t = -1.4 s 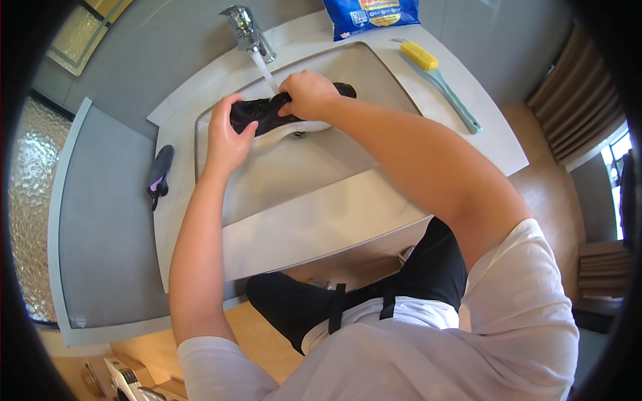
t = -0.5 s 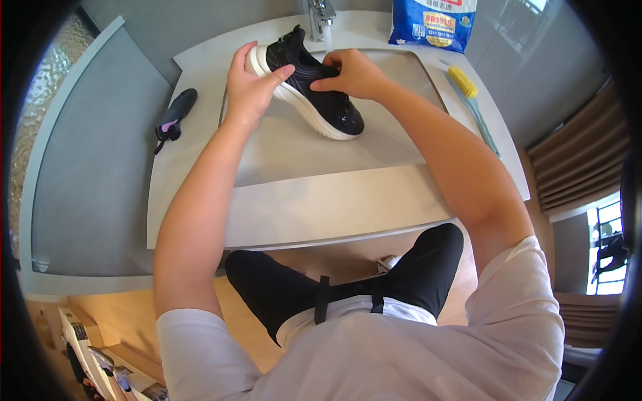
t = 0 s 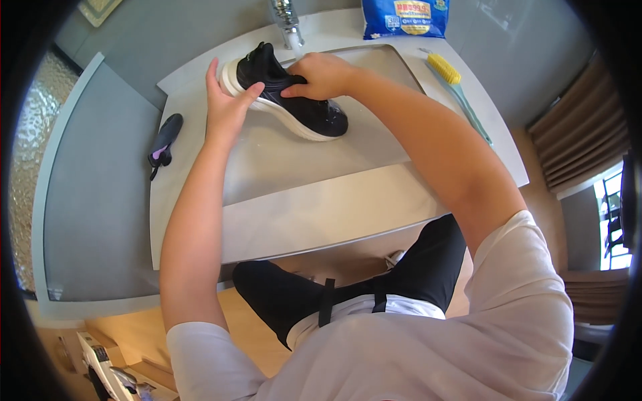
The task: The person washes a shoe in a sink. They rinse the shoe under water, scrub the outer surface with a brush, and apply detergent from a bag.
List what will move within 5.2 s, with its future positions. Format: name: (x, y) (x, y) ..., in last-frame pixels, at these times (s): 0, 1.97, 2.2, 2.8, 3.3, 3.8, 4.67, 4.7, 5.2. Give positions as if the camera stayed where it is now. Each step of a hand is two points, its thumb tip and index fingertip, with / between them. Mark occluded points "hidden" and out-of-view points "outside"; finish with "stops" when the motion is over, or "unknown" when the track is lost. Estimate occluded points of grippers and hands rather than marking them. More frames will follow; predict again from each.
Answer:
black sneaker with white sole: (288, 96) (318, 111) stops
left hand: (263, 83)/(223, 61) (286, 79)/(309, 96) (287, 78)/(310, 94) (287, 77)/(309, 95) (289, 79)/(311, 96) (287, 81)/(308, 100) (290, 81)/(314, 99) (290, 81)/(314, 99) (290, 79)/(308, 100)
right hand: (285, 97)/(299, 84) (304, 89)/(326, 92) (304, 87)/(327, 91) (304, 88)/(327, 92) (315, 88)/(324, 95) (300, 84)/(320, 84) (305, 85)/(327, 87) stops

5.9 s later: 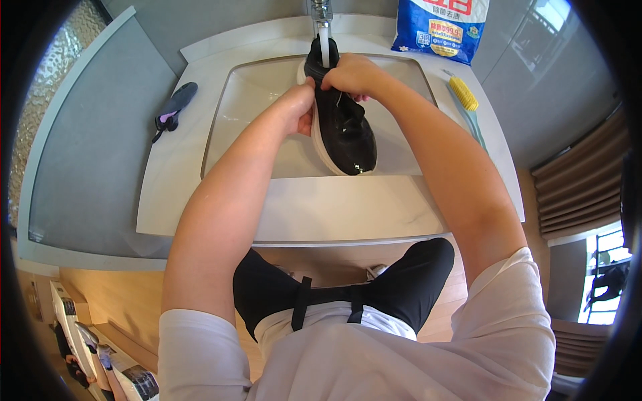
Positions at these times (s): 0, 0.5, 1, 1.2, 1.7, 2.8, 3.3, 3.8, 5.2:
black sneaker with white sole: (335, 110) (335, 112) (338, 113) (340, 113) (349, 113) stops
left hand: (313, 76)/(324, 99) (315, 80)/(330, 103) (318, 80)/(335, 104) (323, 80)/(339, 106) (327, 82)/(341, 105) (323, 85)/(340, 105) (323, 86)/(345, 107) stops

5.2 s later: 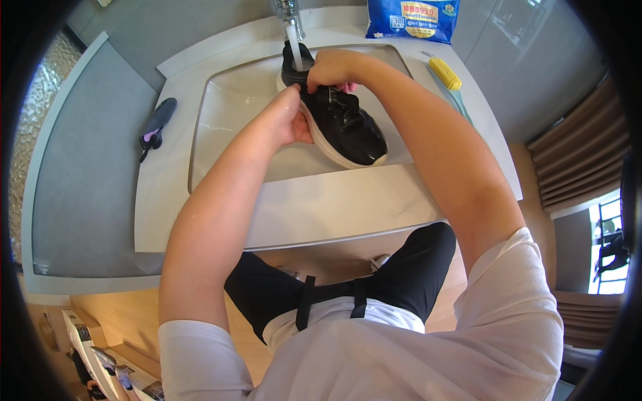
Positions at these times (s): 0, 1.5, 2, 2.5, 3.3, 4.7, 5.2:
black sneaker with white sole: (328, 108) (338, 92) (339, 92) (331, 95) (340, 56) (303, 84) (320, 74)
left hand: (304, 82)/(327, 101) (315, 61)/(323, 78) (310, 56)/(325, 76) (293, 60)/(300, 79) (326, 92)/(293, 26) (296, 68)/(294, 69) (313, 41)/(296, 57)
right hand: (311, 90)/(328, 88) (326, 67)/(323, 74) (328, 66)/(327, 71) (310, 57)/(311, 72) (320, 57)/(306, 73) (322, 19)/(338, 33) (349, 17)/(378, 38)

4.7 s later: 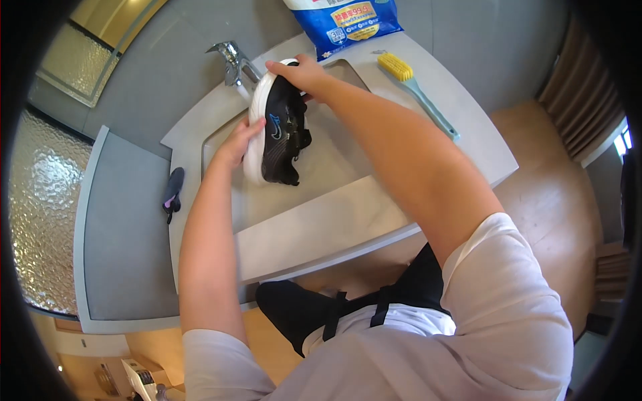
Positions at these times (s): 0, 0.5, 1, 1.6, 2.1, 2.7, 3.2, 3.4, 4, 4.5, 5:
black sneaker with white sole: (278, 125) (293, 109) (262, 141) (253, 157) (245, 134) (281, 121) (289, 95) (294, 87) (266, 119) (255, 131) (243, 141)
teal scrub brush with yellow bristles: (416, 91) (416, 91) (416, 91) (416, 91) (416, 91) (416, 91) hidden hidden hidden (418, 90) (282, 126)
left hand: (264, 115)/(269, 113) (274, 83)/(271, 100) (238, 140)/(239, 128) (211, 147)/(228, 151) (190, 139)/(218, 141) (237, 130)/(254, 138) (254, 127)/(279, 132) (260, 107)/(278, 113) (249, 161)/(230, 123) (246, 168)/(227, 136) (229, 155)/(229, 155)
right hand: (266, 66)/(294, 66) (292, 51)/(331, 56) (273, 71)/(289, 85) (271, 101)/(284, 112) (285, 121)/(289, 133) (295, 61)/(318, 79) (279, 37)/(315, 42) (285, 26)/(316, 30) (302, 37)/(325, 48) (388, 75)/(408, 63) (260, 96)/(272, 94)

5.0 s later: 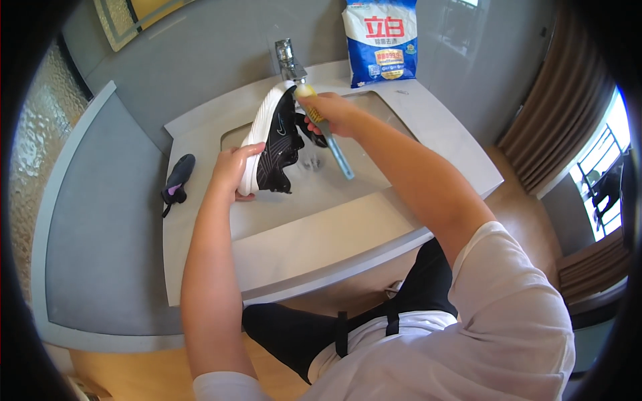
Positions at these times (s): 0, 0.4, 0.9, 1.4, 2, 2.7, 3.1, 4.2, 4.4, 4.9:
black sneaker with white sole: (273, 140) (255, 141) (230, 128) (227, 122) (216, 114) (228, 113) (231, 115) (235, 115) stops
teal scrub brush with yellow bristles: (325, 131) (305, 141) (314, 153) (308, 150) (312, 141) (304, 149) (300, 137) (293, 146) (304, 138) (326, 142)
left hand: (262, 149)/(247, 154) (246, 142)/(233, 154) (223, 139)/(197, 148) (219, 137)/(199, 146) (211, 133)/(196, 142) (223, 134)/(204, 139) (226, 135)/(206, 139) stops
right hand: (301, 101)/(305, 104) (295, 109)/(289, 115) (292, 113)/(296, 129) (287, 108)/(294, 125) (286, 114)/(292, 111) (291, 103)/(292, 110) (294, 106)/(294, 100) (288, 111)/(290, 114) (294, 106)/(295, 113) (286, 120)/(293, 128)

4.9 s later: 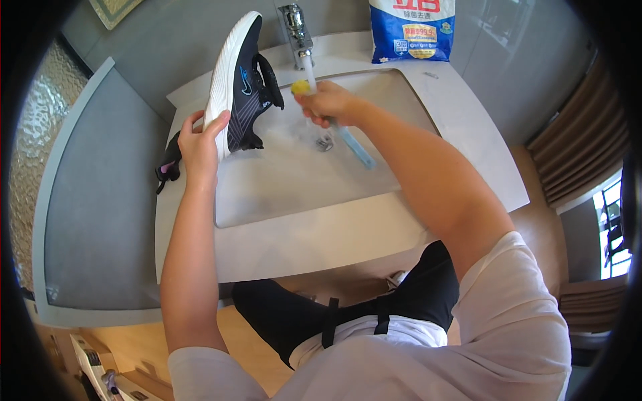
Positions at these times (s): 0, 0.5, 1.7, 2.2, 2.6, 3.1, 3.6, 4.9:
black sneaker with white sole: (239, 86) (242, 87) (239, 90) (244, 88) (242, 94) (249, 89) (257, 93) (259, 99)
teal scrub brush with yellow bristles: (334, 125) (341, 105) (322, 116) (324, 115) (320, 117) (325, 125) (336, 129) (349, 102)
left hand: (227, 111)/(209, 111) (229, 112)/(211, 112) (232, 111)/(212, 112) (233, 111)/(214, 112) (233, 112)/(213, 114) (236, 111)/(223, 113) (242, 115)/(233, 117) (245, 120)/(234, 116)
right hand: (295, 94)/(304, 104) (310, 102)/(314, 97) (300, 81)/(303, 77) (306, 73)/(306, 77) (309, 66)/(304, 75) (306, 71)/(301, 87) (303, 91)/(303, 102) (326, 60)/(328, 66)

